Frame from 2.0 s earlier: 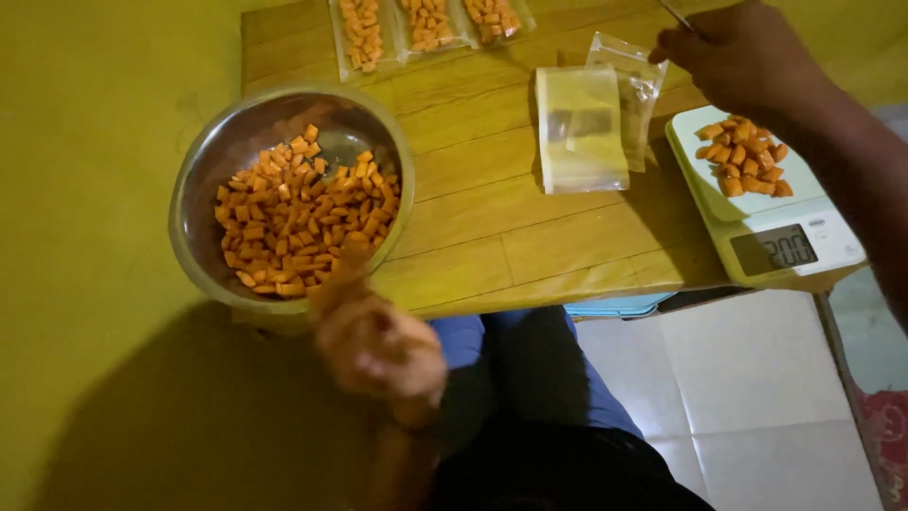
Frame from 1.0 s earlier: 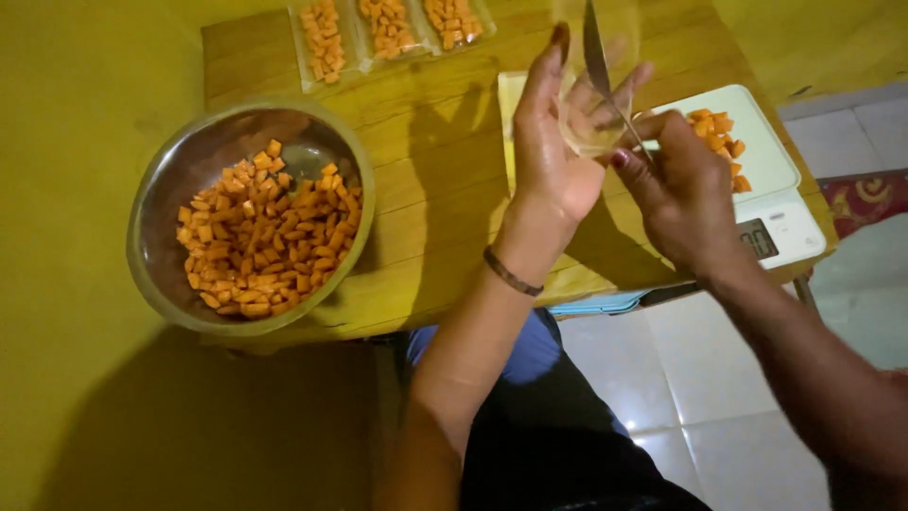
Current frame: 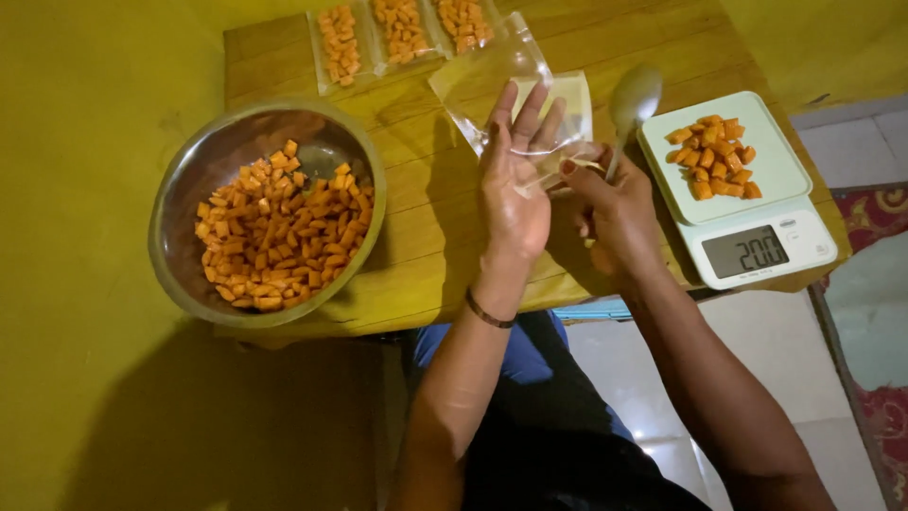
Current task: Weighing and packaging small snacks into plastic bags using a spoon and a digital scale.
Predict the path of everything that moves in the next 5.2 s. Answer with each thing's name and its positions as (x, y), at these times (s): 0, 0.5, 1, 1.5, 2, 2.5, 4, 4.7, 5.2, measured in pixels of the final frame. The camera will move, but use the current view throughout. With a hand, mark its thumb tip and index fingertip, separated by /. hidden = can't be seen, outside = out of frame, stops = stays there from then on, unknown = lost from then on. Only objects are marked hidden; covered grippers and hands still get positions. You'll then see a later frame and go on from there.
metal spoon: (627, 125) (525, 114) (378, 169) (359, 214) stops
clear plastic zip bag: (511, 102) (489, 132) (440, 111) (454, 114) (422, 90) (417, 107) (520, 132) (510, 155) (508, 157)
left hand: (498, 126)/(513, 86) (486, 105)/(465, 127) (500, 140)/(483, 132) (468, 126)/(508, 119) (492, 142)/(502, 128) (459, 162)/(458, 146) (537, 196)/(520, 148) (528, 194)/(519, 164) (523, 198)/(508, 166)
right hand: (564, 165)/(576, 158) (530, 164)/(528, 149) (440, 190)/(402, 167) (455, 162)/(424, 145) (530, 48)/(535, 17) (446, 115)/(460, 83) (522, 207)/(517, 164) (529, 207)/(518, 174) (530, 212)/(518, 185)

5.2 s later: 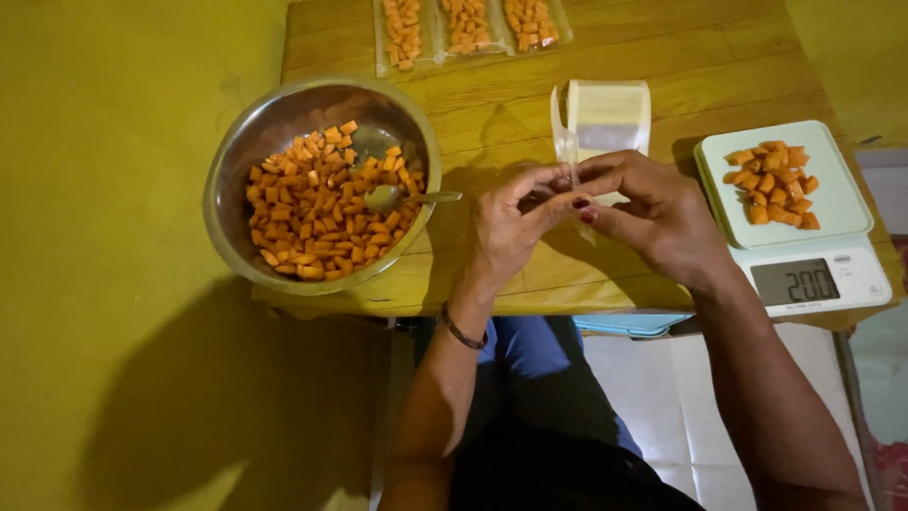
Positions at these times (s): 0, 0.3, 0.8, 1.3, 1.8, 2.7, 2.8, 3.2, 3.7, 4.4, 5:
metal spoon: (409, 199) (409, 199) (409, 199) (409, 199) (409, 199) (409, 199) (409, 199) (409, 199) (409, 199) (386, 195) (761, 149)
clear plastic zip bag: (569, 156) (567, 156) (565, 160) (573, 149) (615, 121) (561, 139) (571, 151) (576, 114) (527, 121) (385, 91) (553, 79)
left hand: (578, 200)/(566, 166) (579, 203)/(565, 173) (582, 206)/(573, 171) (571, 215)/(573, 193) (568, 179)/(569, 170) (574, 170)/(554, 181) (581, 167)/(562, 180) (589, 179)/(569, 163) (557, 105)/(558, 99) (399, 72)/(414, 54) (582, 62)/(595, 52)
right hand: (584, 214)/(575, 186) (584, 212)/(573, 192) (584, 213)/(575, 202) (577, 205)/(579, 202) (578, 190)/(582, 182) (606, 161)/(606, 162) (603, 164)/(601, 161) (616, 173)/(606, 179) (600, 155)/(574, 164) (441, 194)/(451, 170) (868, 158)/(849, 152)

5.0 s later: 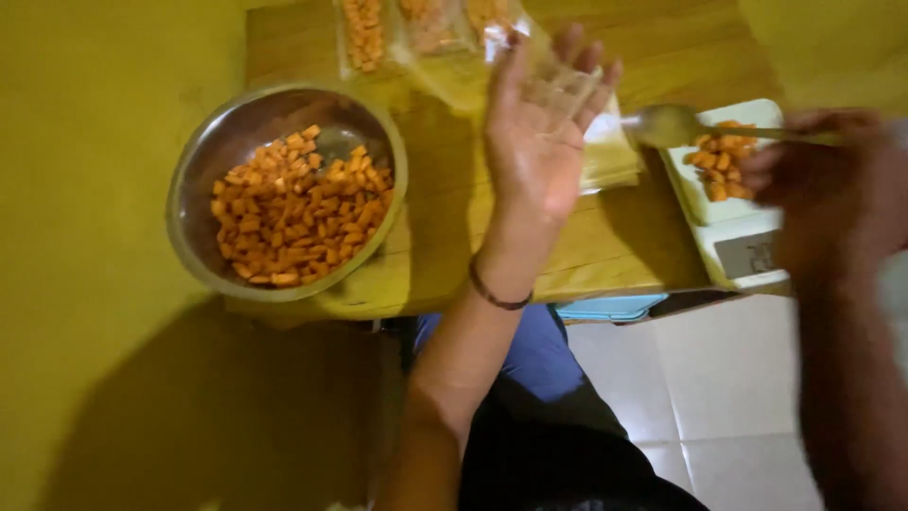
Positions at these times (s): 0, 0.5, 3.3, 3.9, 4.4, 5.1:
metal spoon: (709, 129) (844, 165) (819, 206) (816, 181) (790, 155) (828, 209)
clear plastic zip bag: (499, 71) (628, 83) (658, 107) (660, 100) (636, 101) (637, 105)
small portion of orange snack pieces: (724, 162) (724, 162) (674, 142) (671, 133) (649, 125) (654, 125)
left hand: (525, 53)/(538, 43) (658, 75)/(655, 67) (672, 93)/(677, 88) (667, 85)/(678, 94) (631, 77)/(653, 80) (635, 84)/(642, 93)
right hand: (805, 132)/(789, 127) outside outside/(899, 191) outside/(898, 171) outside/(892, 141) outside

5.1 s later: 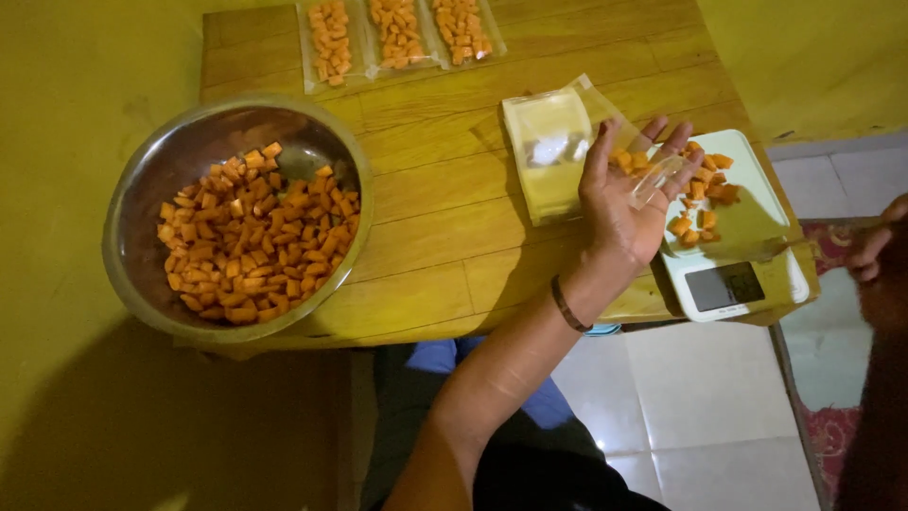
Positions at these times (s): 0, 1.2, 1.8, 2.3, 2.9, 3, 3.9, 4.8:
metal spoon: (794, 238) (768, 192) (762, 183) (696, 135) (699, 141) (703, 145) (711, 157) (709, 167)
clear plastic zip bag: (613, 145) (627, 135) (609, 134) (614, 136) (600, 140) (602, 143) (598, 148) (590, 148)
small portion of orange snack pieces: (630, 162) (653, 163) (629, 155) (619, 142) (611, 141) (613, 144) (614, 153) (609, 151)
left hand: (611, 125)/(618, 133) (647, 126)/(644, 122) (610, 117)/(622, 117) (606, 131)/(626, 116) (582, 131)/(595, 122) (585, 132)/(595, 115) (588, 138)/(588, 121) (587, 141)/(586, 122)
right hand: (877, 223)/(878, 204) (875, 185)/(846, 191) (894, 185)/(861, 175) (812, 67)/(766, 114) (867, 75)/(780, 119) (864, 75)/(788, 119) (862, 100)/(805, 130) (795, 148)/(775, 178)

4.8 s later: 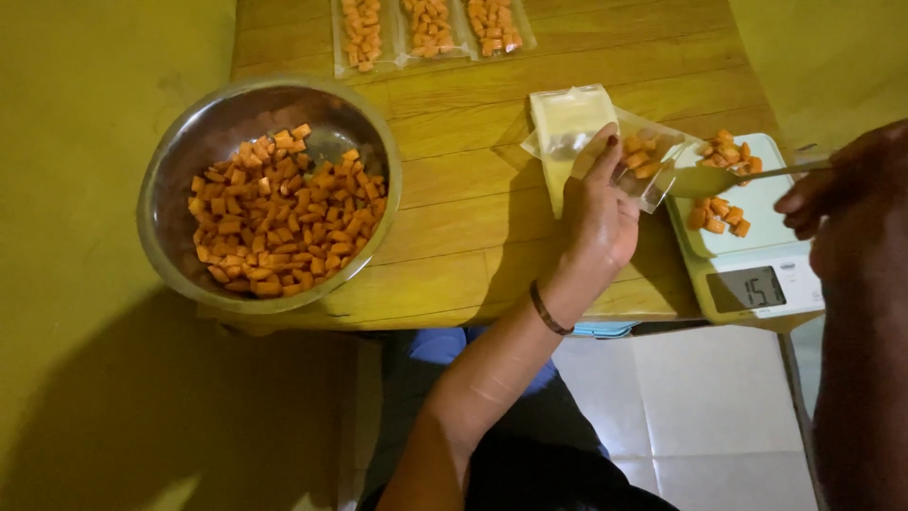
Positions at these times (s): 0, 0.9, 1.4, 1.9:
metal spoon: (741, 177) (719, 175) (741, 186) (833, 153)
small portion of orange snack pieces: (640, 156) (618, 147) (609, 152) (617, 150)
left hand: (618, 145)/(617, 126) (643, 148)/(623, 127) (639, 159)/(614, 133) (648, 163)/(622, 135)
right hand: (832, 162)/(809, 192) (850, 162)/(806, 196) (858, 175)/(815, 209) (882, 172)/(858, 183)

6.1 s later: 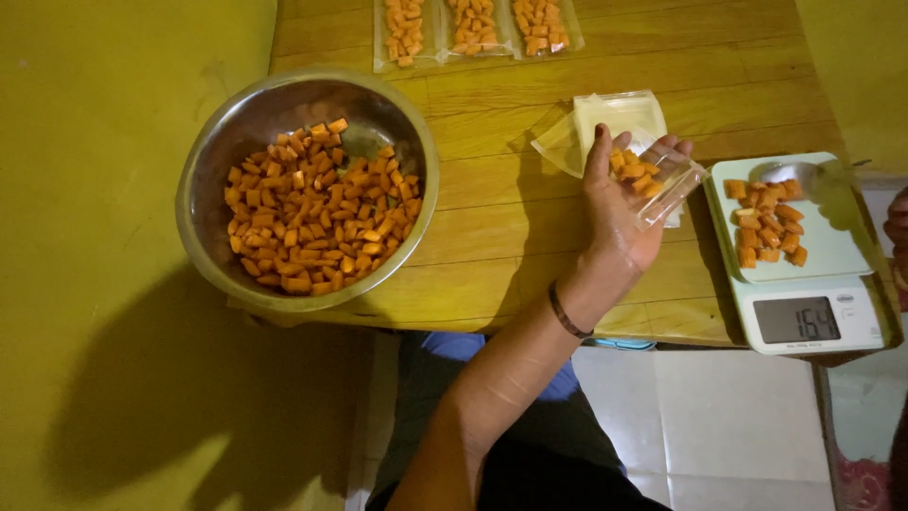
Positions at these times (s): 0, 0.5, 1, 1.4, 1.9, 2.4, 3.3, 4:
metal spoon: hidden hidden (746, 175) (702, 173) (733, 171) (764, 150) (524, 56) (503, 68)
clear plastic zip bag: (621, 165) (619, 165) (614, 164) (616, 166) (606, 156) (603, 154) (430, 67) (414, 66)
small portion of orange snack pieces: (634, 172) (633, 174) (629, 169) (625, 166) (615, 161) (616, 167) (441, 72) (423, 68)
left hand: (597, 126)/(628, 136) (597, 128)/(626, 138) (581, 133)/(625, 132) (582, 128)/(643, 130) (570, 124)/(611, 129) (579, 121)/(615, 123) (405, 53)/(417, 38) (391, 53)/(403, 40)

